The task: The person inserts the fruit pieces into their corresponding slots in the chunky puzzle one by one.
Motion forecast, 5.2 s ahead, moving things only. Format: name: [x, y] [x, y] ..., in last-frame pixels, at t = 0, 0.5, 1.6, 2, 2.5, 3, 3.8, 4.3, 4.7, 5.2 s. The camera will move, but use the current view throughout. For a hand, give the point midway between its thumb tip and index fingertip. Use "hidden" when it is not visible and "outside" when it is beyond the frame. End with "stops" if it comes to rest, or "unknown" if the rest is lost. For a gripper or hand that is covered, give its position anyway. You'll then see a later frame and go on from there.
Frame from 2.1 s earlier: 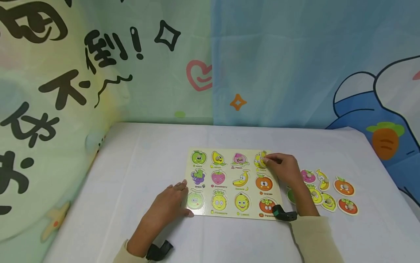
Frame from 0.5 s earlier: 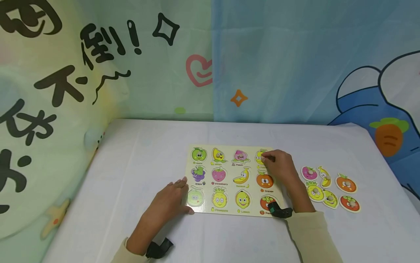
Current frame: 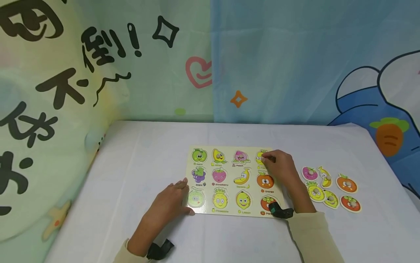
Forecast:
purple grape puzzle piece: hidden hidden [290, 173] [290, 174] [289, 174] [289, 174] [280, 164] [261, 164] [249, 161] [228, 164]
right hand: [269, 156] [276, 157] [301, 162] [298, 167] [296, 171] [297, 169] [287, 161] [269, 161] [257, 160] [237, 162]

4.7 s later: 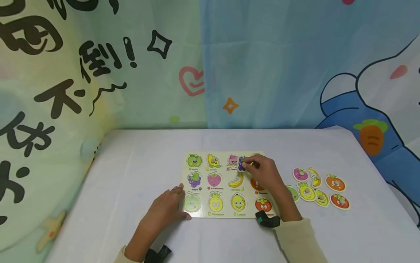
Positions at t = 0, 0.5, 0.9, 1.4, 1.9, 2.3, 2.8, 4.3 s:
purple grape puzzle piece: [242, 164] [222, 167] [207, 172] [196, 177] stops
right hand: [250, 163] [231, 165] [215, 170] [206, 174] [203, 176] [202, 176] [202, 176] [252, 157]

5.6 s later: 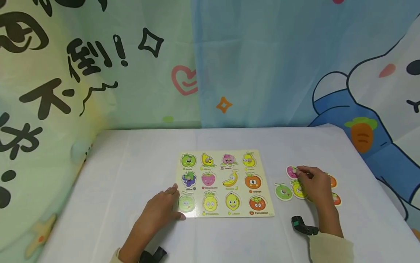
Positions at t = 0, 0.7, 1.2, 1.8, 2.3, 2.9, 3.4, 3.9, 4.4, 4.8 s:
pink strawberry puzzle piece: [293, 172] [290, 170] [272, 166] [240, 167] [222, 172] [208, 179] stops
right hand: [303, 168] [295, 166] [278, 162] [246, 164] [229, 169] [216, 175] stops

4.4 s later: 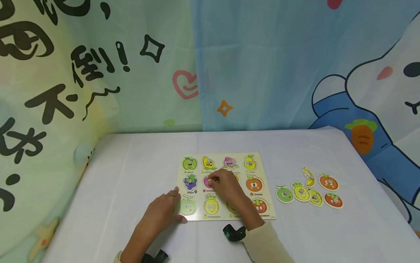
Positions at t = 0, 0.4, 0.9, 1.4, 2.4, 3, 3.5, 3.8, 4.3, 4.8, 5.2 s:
yellow banana puzzle piece: [309, 177] [309, 177] [309, 177] [309, 177] [309, 177] [307, 178] [306, 177] [305, 172] [296, 168] [279, 163] [259, 165]
right hand: [217, 178] [219, 178] [228, 173] [255, 168] [318, 170] [316, 176] [314, 175] [313, 171] [303, 167] [286, 162] [266, 165]

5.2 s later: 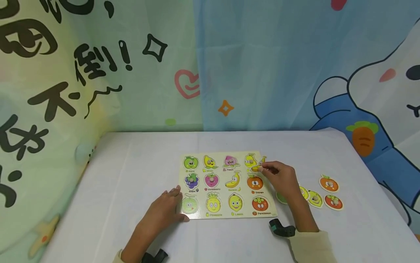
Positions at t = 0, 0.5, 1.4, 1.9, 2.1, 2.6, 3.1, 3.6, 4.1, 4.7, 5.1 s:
yellow banana puzzle piece: [259, 166] [241, 175] [234, 181] stops
orange fruit puzzle piece: [329, 184] [329, 184] [329, 184] [329, 184] [329, 184] [329, 184] [329, 184] [329, 184] [329, 184] [328, 184] [320, 178]
right hand: [267, 165] [248, 174] [243, 179] [241, 179] [241, 179] [242, 177] [273, 162] [321, 163] [340, 176] [334, 181] [327, 175]

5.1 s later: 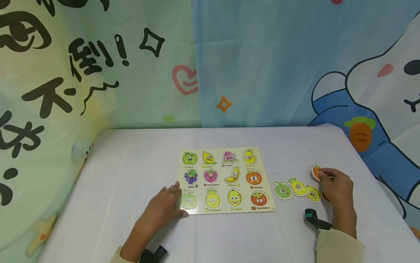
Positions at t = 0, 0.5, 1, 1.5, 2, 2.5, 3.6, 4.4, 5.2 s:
orange fruit puzzle piece: [318, 173] [290, 166] [270, 168] [262, 173] [255, 176] stops
right hand: [325, 170] [297, 164] [278, 166] [269, 170] [263, 174] [261, 174] [277, 170] [291, 184] [283, 184]

